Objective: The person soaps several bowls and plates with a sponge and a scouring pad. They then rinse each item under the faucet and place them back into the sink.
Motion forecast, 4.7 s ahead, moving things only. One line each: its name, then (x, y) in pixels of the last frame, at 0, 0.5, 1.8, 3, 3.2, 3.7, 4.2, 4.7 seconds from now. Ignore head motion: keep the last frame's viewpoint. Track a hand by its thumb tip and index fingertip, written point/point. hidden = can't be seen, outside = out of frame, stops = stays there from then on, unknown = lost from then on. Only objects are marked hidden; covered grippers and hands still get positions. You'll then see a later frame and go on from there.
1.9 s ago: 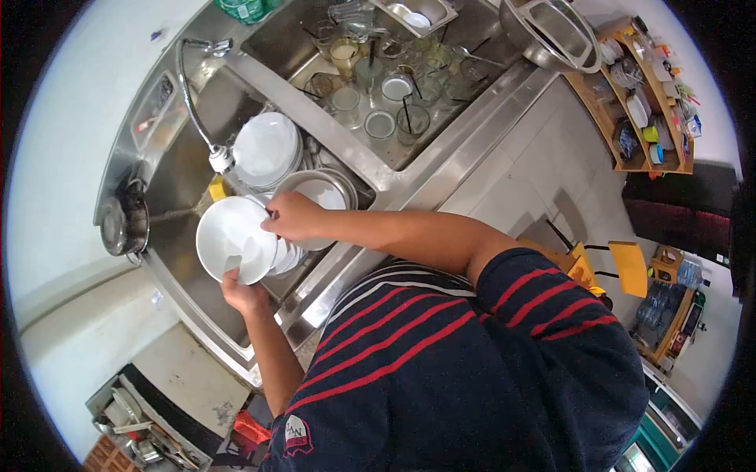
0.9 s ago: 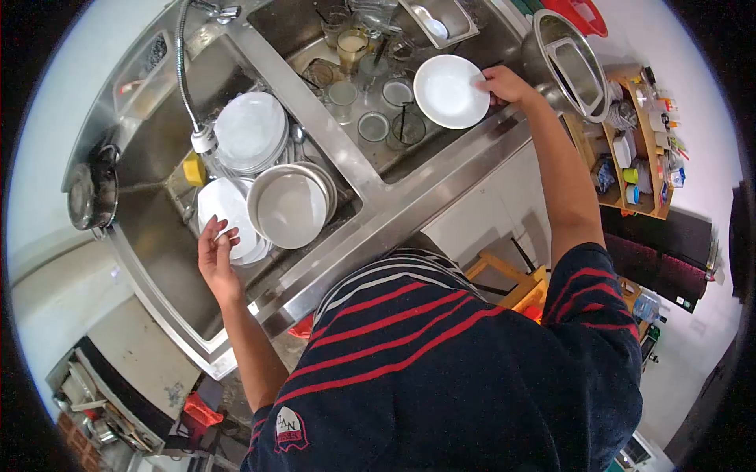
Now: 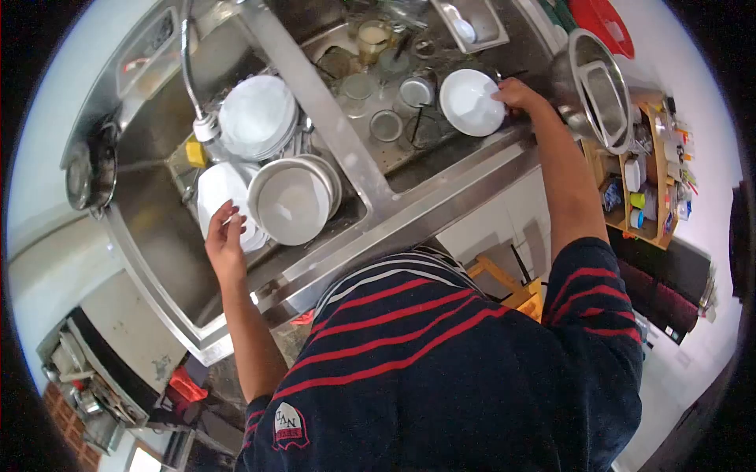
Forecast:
white bowl with red and green pattern: (289, 203) (289, 203) (282, 208) (227, 147) (227, 144) (217, 150) (221, 148) (221, 138)
left hand: (235, 214)/(230, 200) (263, 195)/(247, 183) (275, 230)/(277, 243) (193, 160)/(215, 151) (199, 151)/(220, 143) (185, 157)/(207, 147) (191, 158)/(213, 146) (192, 145)/(215, 130)
right hand: (492, 93)/(498, 94) (503, 72)/(509, 66) (302, 184)/(302, 179) (249, 136)/(260, 138) (243, 132)/(229, 107) (217, 170)/(220, 155) (219, 174)/(223, 159) (234, 168)/(228, 160)

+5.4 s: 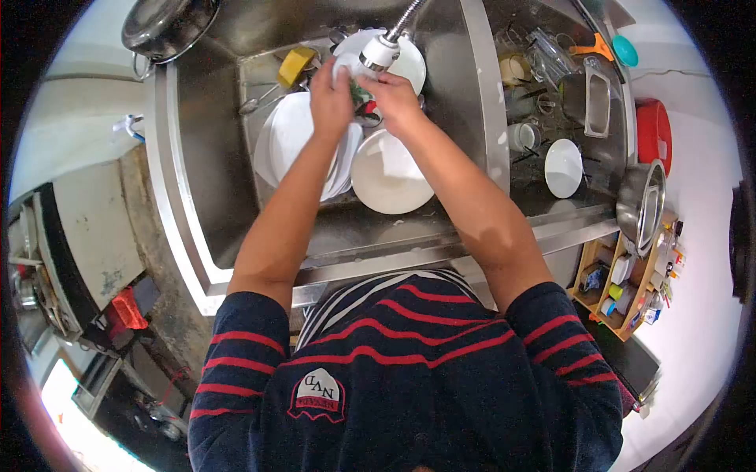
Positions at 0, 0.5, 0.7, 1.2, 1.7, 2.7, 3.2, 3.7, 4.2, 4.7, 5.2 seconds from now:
white bowl with red and green pattern: (359, 88) (354, 98) (341, 105) (366, 89) (369, 91) (352, 88) (368, 88) (363, 99) (332, 80) (353, 89) (368, 90)
left hand: (342, 67)/(329, 55) (313, 60)/(323, 71) (320, 56)/(317, 72) (345, 56)/(329, 53) (363, 69)/(343, 55) (318, 58)/(324, 68) (340, 59)/(346, 68) (331, 86)/(342, 81) (307, 83)/(303, 59) (321, 87)/(334, 76) (351, 102)/(345, 88)
right hand: (359, 76)/(358, 75) (362, 59)/(367, 60) (330, 71)/(341, 63) (390, 51)/(384, 56) (398, 55)/(397, 73) (376, 67)/(369, 68) (385, 63)/(390, 68) (348, 118)/(344, 112) (336, 129)/(329, 110) (387, 87)/(385, 80) (402, 85)/(405, 78)

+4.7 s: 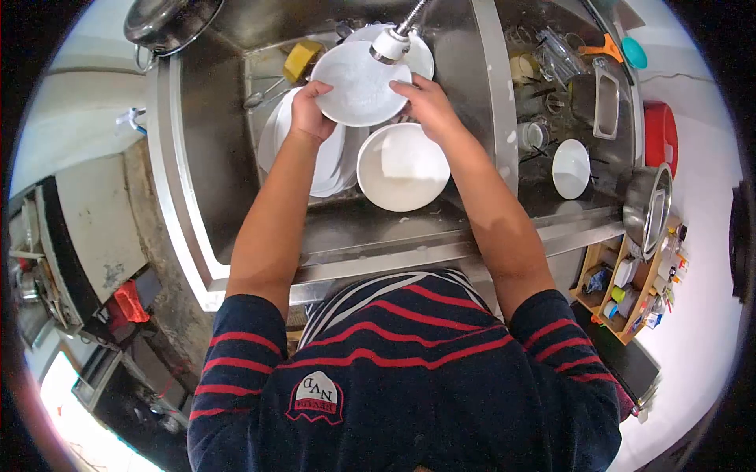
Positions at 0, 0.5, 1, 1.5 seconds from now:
white bowl with red and green pattern: (360, 84) (376, 85) (368, 89) (376, 75)
left hand: (327, 81)/(341, 70) (358, 96)/(352, 82) (368, 69)/(355, 46) (349, 81)/(355, 74)
right hand: (395, 82)/(393, 75) (410, 80)/(413, 73) (408, 88)/(410, 85) (415, 82)/(419, 67)

